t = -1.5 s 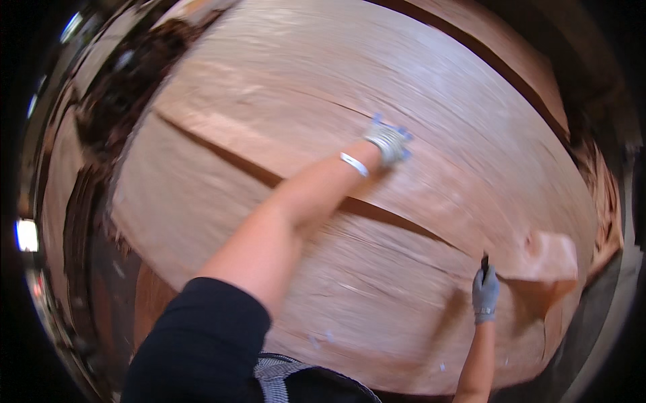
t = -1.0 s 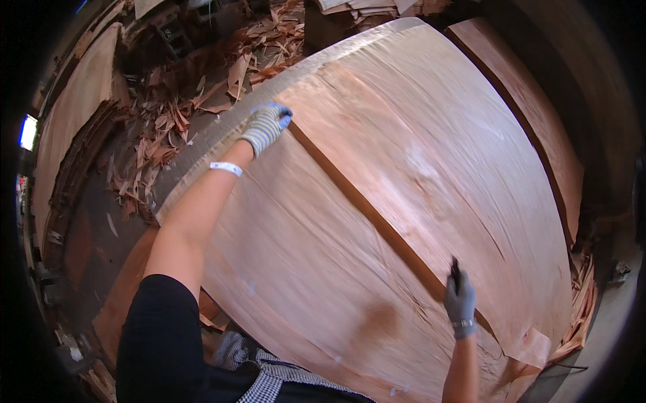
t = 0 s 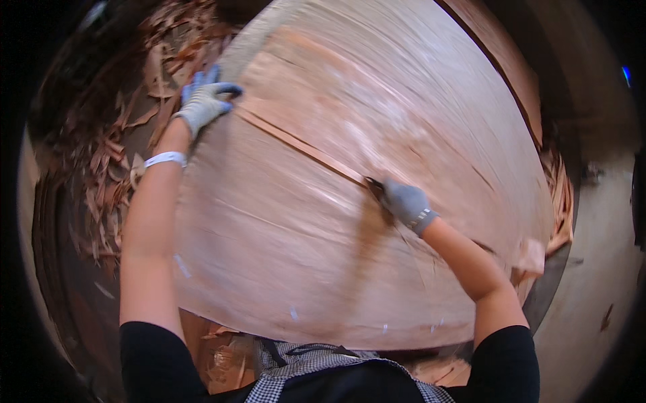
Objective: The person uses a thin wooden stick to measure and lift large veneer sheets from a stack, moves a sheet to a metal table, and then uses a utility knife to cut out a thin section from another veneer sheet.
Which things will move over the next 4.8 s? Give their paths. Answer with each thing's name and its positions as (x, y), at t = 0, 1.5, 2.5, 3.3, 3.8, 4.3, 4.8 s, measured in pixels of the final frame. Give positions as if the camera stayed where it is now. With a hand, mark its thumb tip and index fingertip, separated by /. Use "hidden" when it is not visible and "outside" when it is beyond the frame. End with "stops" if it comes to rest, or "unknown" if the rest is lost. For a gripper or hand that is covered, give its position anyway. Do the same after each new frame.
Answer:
black utility knife: (376, 188) (481, 244) (511, 249) (534, 265) (506, 329) (517, 308) (514, 310)
long veneer strip with a knot: (378, 156) (378, 156) (378, 156) (486, 252) (485, 303) (504, 315) (504, 315)
left hand: (229, 107)/(239, 93) (440, 237)/(448, 227) (485, 262)/(491, 252) (484, 261)/(490, 253) (483, 285)/(491, 273) (519, 290)/(517, 280) (494, 274)/(493, 268)
right hand: (380, 191)/(385, 187) (483, 249)/(482, 246) (514, 254)/(515, 252) (530, 269)/(530, 268) (505, 327)/(508, 326) (513, 314)/(517, 308) (511, 313)/(515, 309)

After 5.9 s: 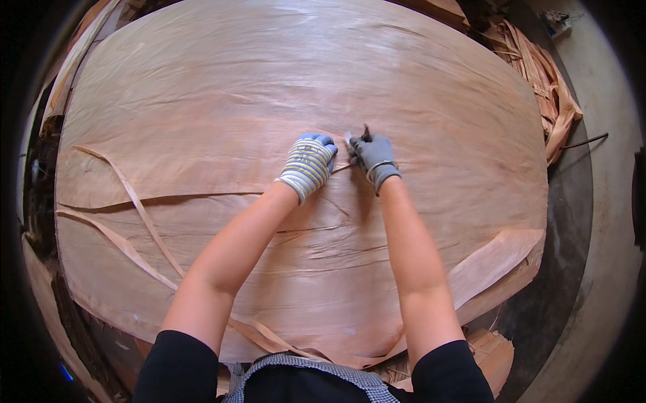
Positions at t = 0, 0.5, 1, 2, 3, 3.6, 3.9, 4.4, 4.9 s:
black utility knife: (365, 135) (410, 211) (422, 326) (327, 358) (437, 402) (504, 389) (512, 402) hidden hidden
long veneer strip with a knot: (459, 284) (459, 284) (414, 309) (361, 347) (455, 375) (514, 334) (528, 325) (525, 324) (566, 271)
white tape strip: (348, 141) (358, 151) (358, 151) (358, 151) (358, 151) (358, 151) (358, 151) (358, 151) hidden
left hand: (332, 154)/(337, 146) (327, 149)/(330, 130) (244, 350)/(245, 332) (270, 349)/(274, 344) outside/(427, 400) (479, 367)/(500, 353) (520, 304)/(540, 291) (521, 301)/(520, 298) (563, 261)/(562, 259)
right hand: (348, 136)/(349, 144) (401, 216)/(408, 218) (418, 321)/(415, 320) (322, 360)/(318, 355) (443, 401)/(441, 397) (519, 388)/(515, 389) outside (515, 390)/(515, 392) (544, 340)/(546, 340)

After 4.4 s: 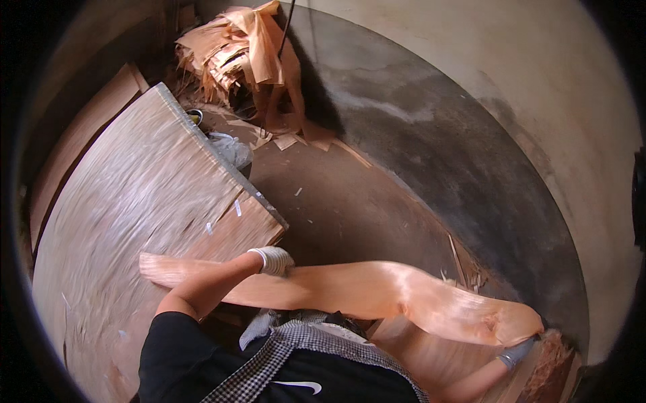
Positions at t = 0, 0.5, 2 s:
long veneer strip with a knot: (358, 287) (346, 127) outside
left hand: (285, 276)/(288, 270) (327, 130)/(326, 131) (209, 60)/(204, 61)
right hand: (523, 332)/(529, 330) (499, 217)/(504, 211) outside

